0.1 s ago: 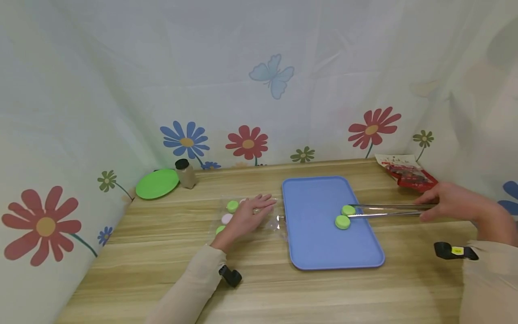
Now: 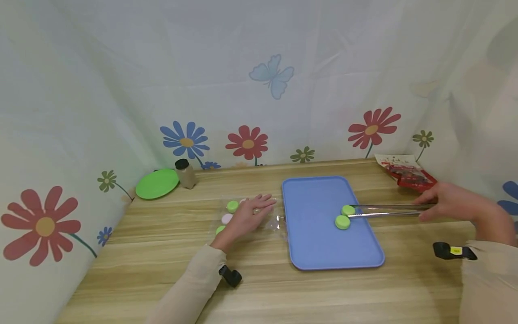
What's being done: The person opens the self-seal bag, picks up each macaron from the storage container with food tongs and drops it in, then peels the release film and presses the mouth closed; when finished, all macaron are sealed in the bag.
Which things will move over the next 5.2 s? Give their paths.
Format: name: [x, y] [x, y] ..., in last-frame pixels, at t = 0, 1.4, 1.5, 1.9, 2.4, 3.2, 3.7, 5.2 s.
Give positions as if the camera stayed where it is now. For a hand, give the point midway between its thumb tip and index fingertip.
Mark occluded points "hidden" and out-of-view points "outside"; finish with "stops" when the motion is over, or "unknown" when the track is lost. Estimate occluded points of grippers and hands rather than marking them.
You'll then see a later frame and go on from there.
metal food tongs: [392, 211] [311, 207] [307, 208] [287, 210] [280, 211] [281, 211] [294, 211] [386, 219]
green macaron: [348, 210] [274, 208] hidden hidden hidden hidden hidden hidden
right hand: [405, 211] [319, 209] [313, 209] [296, 211] [286, 211] [288, 212] [305, 211] [401, 219]

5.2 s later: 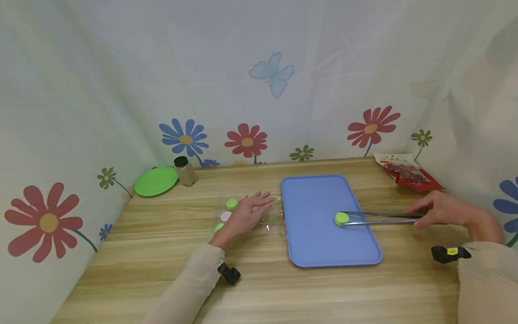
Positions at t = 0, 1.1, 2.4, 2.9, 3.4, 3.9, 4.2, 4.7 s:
metal food tongs: [384, 218] [321, 212] [278, 218] [278, 218] [277, 220] [294, 216] [325, 208] [369, 175]
green macaron: [342, 219] [280, 215] hidden hidden hidden hidden hidden hidden
right hand: [398, 218] [333, 212] [285, 217] [287, 217] [285, 218] [305, 214] [340, 205] [374, 185]

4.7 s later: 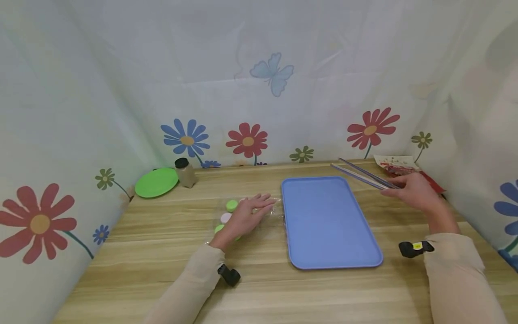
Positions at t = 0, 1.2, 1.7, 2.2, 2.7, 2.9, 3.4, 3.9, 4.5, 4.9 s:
metal food tongs: [368, 176] [372, 193] [373, 198] stops
clear self-seal bag: [249, 221] [248, 218] [248, 218] [247, 218] [247, 218] [248, 218] [250, 219] [254, 219] [244, 232] [243, 249]
green macaron: hidden hidden hidden hidden hidden hidden hidden hidden [230, 234] [242, 254]
green macaron: hidden hidden hidden hidden hidden hidden [231, 230] [234, 239] [238, 251] [263, 259]
left hand: [268, 202] [267, 199] [267, 200] [266, 200] [265, 199] [265, 199] [261, 193] [258, 196] [228, 208] [214, 230]
right hand: [374, 187] [374, 209] [373, 202] [319, 195] [274, 225] [268, 231] [263, 231] [263, 234] [270, 228] [270, 218]

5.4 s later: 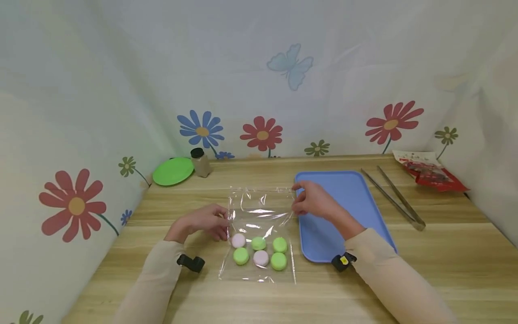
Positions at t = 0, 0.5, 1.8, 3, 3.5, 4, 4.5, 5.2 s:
left hand: [224, 225] [224, 224] [234, 208] stops
right hand: [286, 199] [284, 211] [293, 216] [227, 195] [228, 197] [227, 196] [231, 188] [228, 197]

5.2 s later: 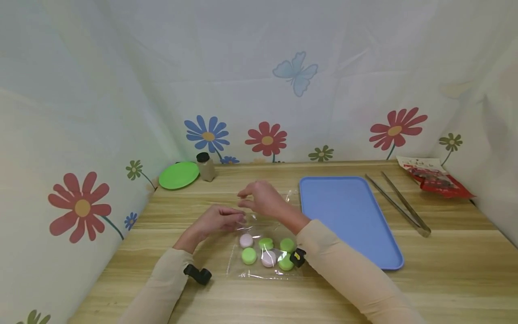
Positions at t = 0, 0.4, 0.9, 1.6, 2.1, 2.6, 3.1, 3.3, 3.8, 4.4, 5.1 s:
thin release film strip: hidden hidden [266, 199] [302, 165] [364, 168] [350, 191] stops
right hand: [234, 200] [232, 201] [234, 195] [308, 136] [364, 163] [343, 200] [344, 207] [344, 208] [348, 201] [337, 193] [293, 192]

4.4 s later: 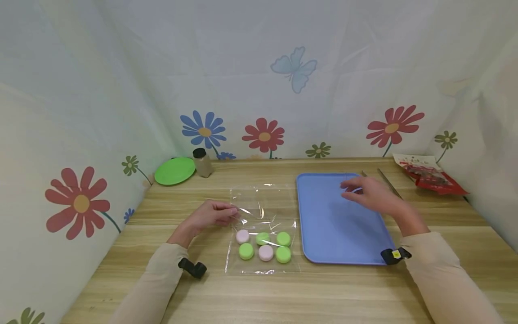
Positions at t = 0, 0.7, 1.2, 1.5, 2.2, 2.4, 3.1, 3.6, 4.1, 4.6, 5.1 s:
left hand: [233, 210] [234, 208] [231, 200] [231, 192] [228, 191] [227, 191] [230, 196] [230, 199] stops
right hand: [333, 190] [289, 189] [284, 193] [282, 190] [283, 189] [283, 188] [281, 193] [281, 198] stops

